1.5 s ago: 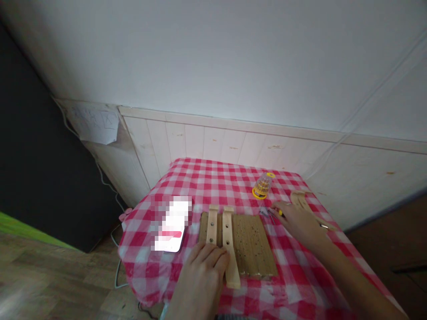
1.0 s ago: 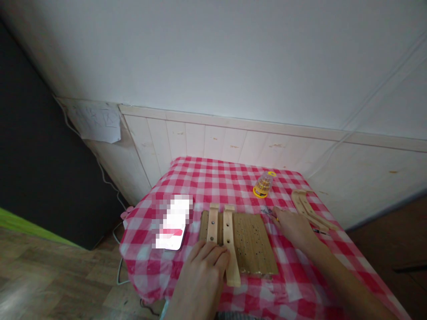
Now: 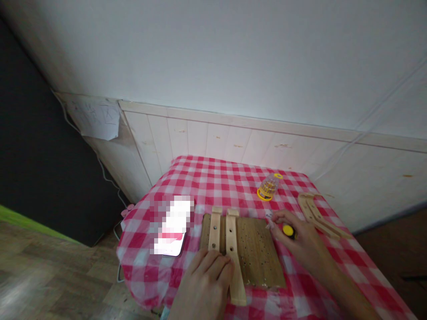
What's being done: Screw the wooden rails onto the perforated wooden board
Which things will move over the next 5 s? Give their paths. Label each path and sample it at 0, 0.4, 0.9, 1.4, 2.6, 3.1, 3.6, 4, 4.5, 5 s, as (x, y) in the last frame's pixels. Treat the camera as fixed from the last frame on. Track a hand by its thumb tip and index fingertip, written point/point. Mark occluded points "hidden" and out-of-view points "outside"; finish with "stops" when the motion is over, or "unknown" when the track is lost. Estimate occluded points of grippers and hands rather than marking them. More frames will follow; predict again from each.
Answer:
yellow and black screwdriver: (290, 231) (258, 251) (255, 248) (273, 236) (269, 237) (269, 236) (269, 235) (269, 237) (249, 237) (273, 240)
small metal screw: (270, 220) (232, 245) (231, 245) (231, 247) (226, 245) (225, 245) (228, 246) (229, 247) stops
left hand: (222, 266)/(235, 265) (232, 268)/(234, 266) unknown
right hand: (271, 221)/(271, 224) (237, 238)/(235, 245) (236, 237)/(232, 246) (244, 239)/(233, 244) (229, 238)/(232, 249) (228, 238)/(232, 249) (228, 239)/(231, 250) (227, 239)/(232, 249) (235, 233)/(238, 237) (277, 229)/(276, 231)

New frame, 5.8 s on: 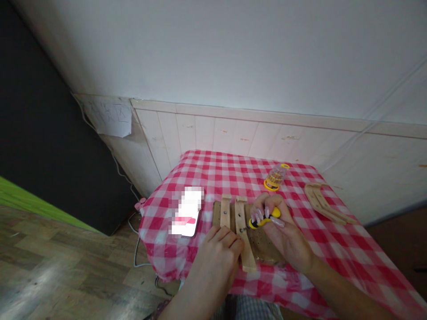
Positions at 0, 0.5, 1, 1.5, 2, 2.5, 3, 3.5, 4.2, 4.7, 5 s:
yellow and black screwdriver: (264, 218) (265, 219) (268, 222) (263, 219) (265, 218) (287, 210) hidden hidden (277, 222) (278, 221) hidden
left hand: (235, 245)/(243, 249) (235, 247)/(243, 249) (236, 249)/(243, 248) (236, 251)/(244, 249) (239, 253)/(248, 241) (239, 251)/(250, 240) (237, 247)/(249, 243) (236, 243)/(245, 238) stops
right hand: (266, 214)/(269, 216) (267, 215)/(270, 217) (274, 218)/(273, 220) (270, 216)/(270, 218) (271, 216)/(271, 217) (276, 201)/(272, 204) (240, 228)/(243, 236) (240, 226)/(243, 233) (241, 223)/(241, 235) (240, 223)/(243, 234) (239, 230)/(243, 236)

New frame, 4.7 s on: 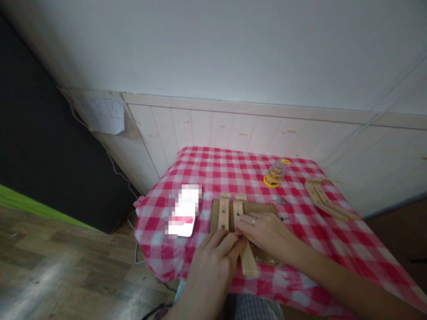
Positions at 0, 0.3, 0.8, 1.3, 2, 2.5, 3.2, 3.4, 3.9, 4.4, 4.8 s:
yellow and black screwdriver: (279, 220) hidden hidden hidden hidden hidden (262, 212) (257, 213) (253, 216) (259, 223) (256, 211)
right hand: (240, 222)/(242, 233) (238, 229)/(242, 235) (240, 227)/(241, 236) (239, 225)/(238, 235) (239, 222)/(240, 234) (239, 220)/(238, 231) (265, 208)/(253, 203) (260, 208)/(248, 205) (263, 210)/(247, 215) (255, 223)/(252, 224) (263, 201)/(249, 214)

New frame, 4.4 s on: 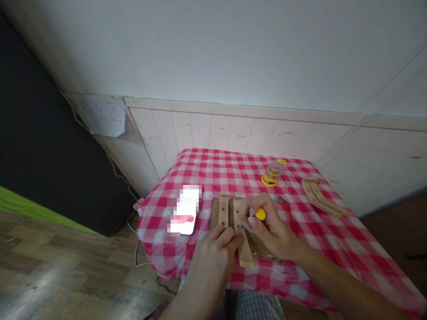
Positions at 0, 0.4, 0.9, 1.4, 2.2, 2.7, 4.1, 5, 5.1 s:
yellow and black screwdriver: (256, 217) (253, 207) (255, 207) (247, 211) (250, 211) (253, 213) (250, 209) (281, 192) (284, 189)
right hand: (252, 217)/(249, 218) (259, 197)/(247, 210) (251, 208)/(249, 209) (246, 206)/(240, 208) (258, 204)/(246, 215) (248, 218)/(251, 211) (257, 204)/(247, 206) (293, 181)/(277, 182) (280, 191)/(273, 190)

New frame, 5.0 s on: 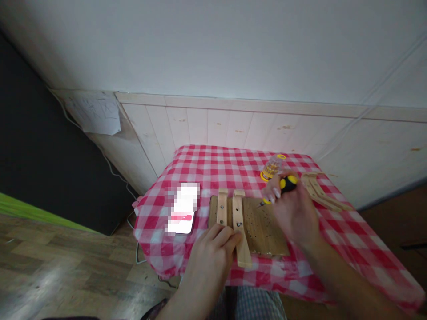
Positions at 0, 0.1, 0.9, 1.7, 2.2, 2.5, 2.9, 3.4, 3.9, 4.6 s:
yellow and black screwdriver: (281, 188) (284, 186) (286, 212) (286, 212) (286, 212) (286, 212) (286, 212) (286, 212) (286, 212) (294, 188)
left hand: (231, 238)/(241, 237) (230, 238)/(241, 237) (232, 237)/(243, 231) (239, 243)/(242, 235) (237, 243)/(242, 235) (238, 244)/(242, 235) (238, 245)/(241, 234) (237, 246)/(241, 233) (233, 241)/(241, 237) (232, 239)/(242, 237)
right hand: (293, 176)/(277, 179) (279, 187)/(272, 187) (241, 218)/(242, 223) (241, 220)/(240, 232) (239, 219)/(240, 232) (240, 220)/(240, 232) (241, 220)/(239, 230) (239, 218)/(240, 229) (273, 200)/(270, 201) (289, 192)/(288, 188)

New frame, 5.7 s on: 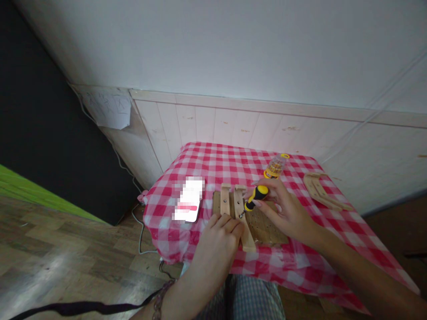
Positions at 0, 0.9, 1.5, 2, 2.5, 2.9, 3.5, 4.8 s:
right hand: (254, 199)/(252, 185) (244, 198)/(243, 190) (257, 183)/(241, 195) (250, 193)/(244, 191) (248, 194)/(246, 192) (255, 184)/(231, 192) (250, 194)/(248, 192) (261, 191)/(248, 196)

